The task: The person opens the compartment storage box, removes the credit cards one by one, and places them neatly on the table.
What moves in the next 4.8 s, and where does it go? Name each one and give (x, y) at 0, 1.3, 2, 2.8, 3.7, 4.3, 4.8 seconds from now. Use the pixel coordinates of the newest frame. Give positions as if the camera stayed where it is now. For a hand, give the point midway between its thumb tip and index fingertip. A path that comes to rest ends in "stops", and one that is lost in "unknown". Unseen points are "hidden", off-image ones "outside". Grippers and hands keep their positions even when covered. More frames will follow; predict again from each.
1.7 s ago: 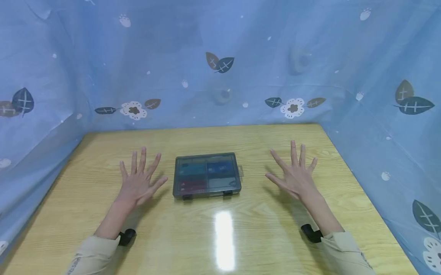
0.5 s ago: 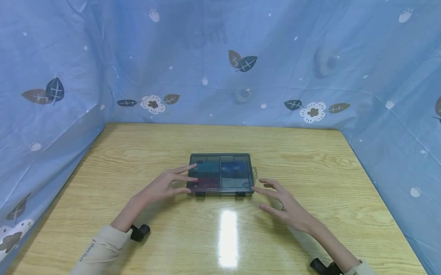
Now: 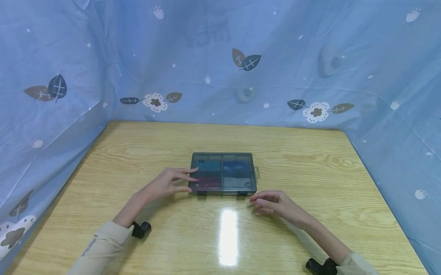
right hand: (256, 201) (238, 197) (237, 197) (220, 211) (195, 193) stops

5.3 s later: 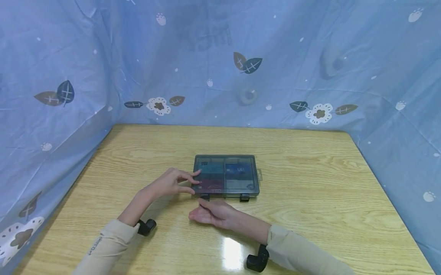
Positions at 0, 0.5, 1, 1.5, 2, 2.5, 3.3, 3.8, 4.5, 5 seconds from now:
translucent gray compartment storage box with hinged lid: (225, 175) (225, 175) (225, 175) (225, 175) (225, 175) (225, 175) (225, 172) (225, 164) stops
left hand: (198, 189) (198, 190) (198, 192) (198, 191) (198, 188) (193, 181) (194, 194) stops
right hand: (195, 208) (214, 207) (250, 195) (252, 191) (254, 191) (258, 176) (257, 147) (256, 124) (251, 138) (251, 143)

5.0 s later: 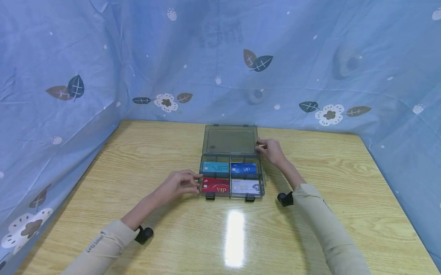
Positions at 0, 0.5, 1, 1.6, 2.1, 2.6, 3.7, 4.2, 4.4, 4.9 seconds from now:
right hand: (258, 143) (258, 148) (267, 152) (273, 163) (272, 182) (270, 198) (257, 194) stops

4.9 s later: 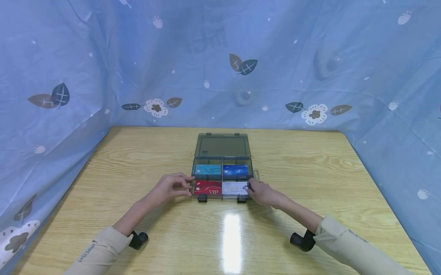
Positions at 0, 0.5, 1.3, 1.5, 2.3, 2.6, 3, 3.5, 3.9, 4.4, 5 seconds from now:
white credit card: (236, 188) (236, 186) (236, 184) (235, 185) (238, 182) (240, 182) (245, 180) (258, 177) (267, 176) (277, 175) (280, 169)
right hand: (250, 192) (245, 187) (239, 182) (239, 184) (247, 183) (250, 182) (255, 181) (267, 179) (276, 178) (287, 177) (289, 170)

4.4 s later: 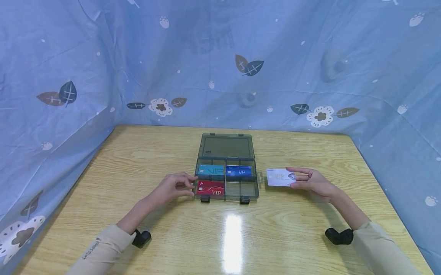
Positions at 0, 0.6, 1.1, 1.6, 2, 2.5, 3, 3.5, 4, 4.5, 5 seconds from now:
white credit card: (281, 177) (284, 171) (286, 160) (289, 154) (291, 152) (282, 151) (281, 151) stops
right hand: (291, 179) (293, 172) (296, 161) (299, 156) (301, 153) (291, 151) (289, 152) stops

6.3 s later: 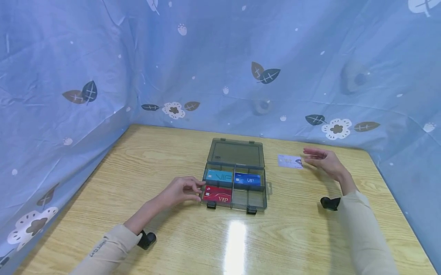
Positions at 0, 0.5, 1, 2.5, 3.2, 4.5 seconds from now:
right hand: (307, 156) (307, 160) (298, 165) (273, 185) (261, 184) (257, 181)

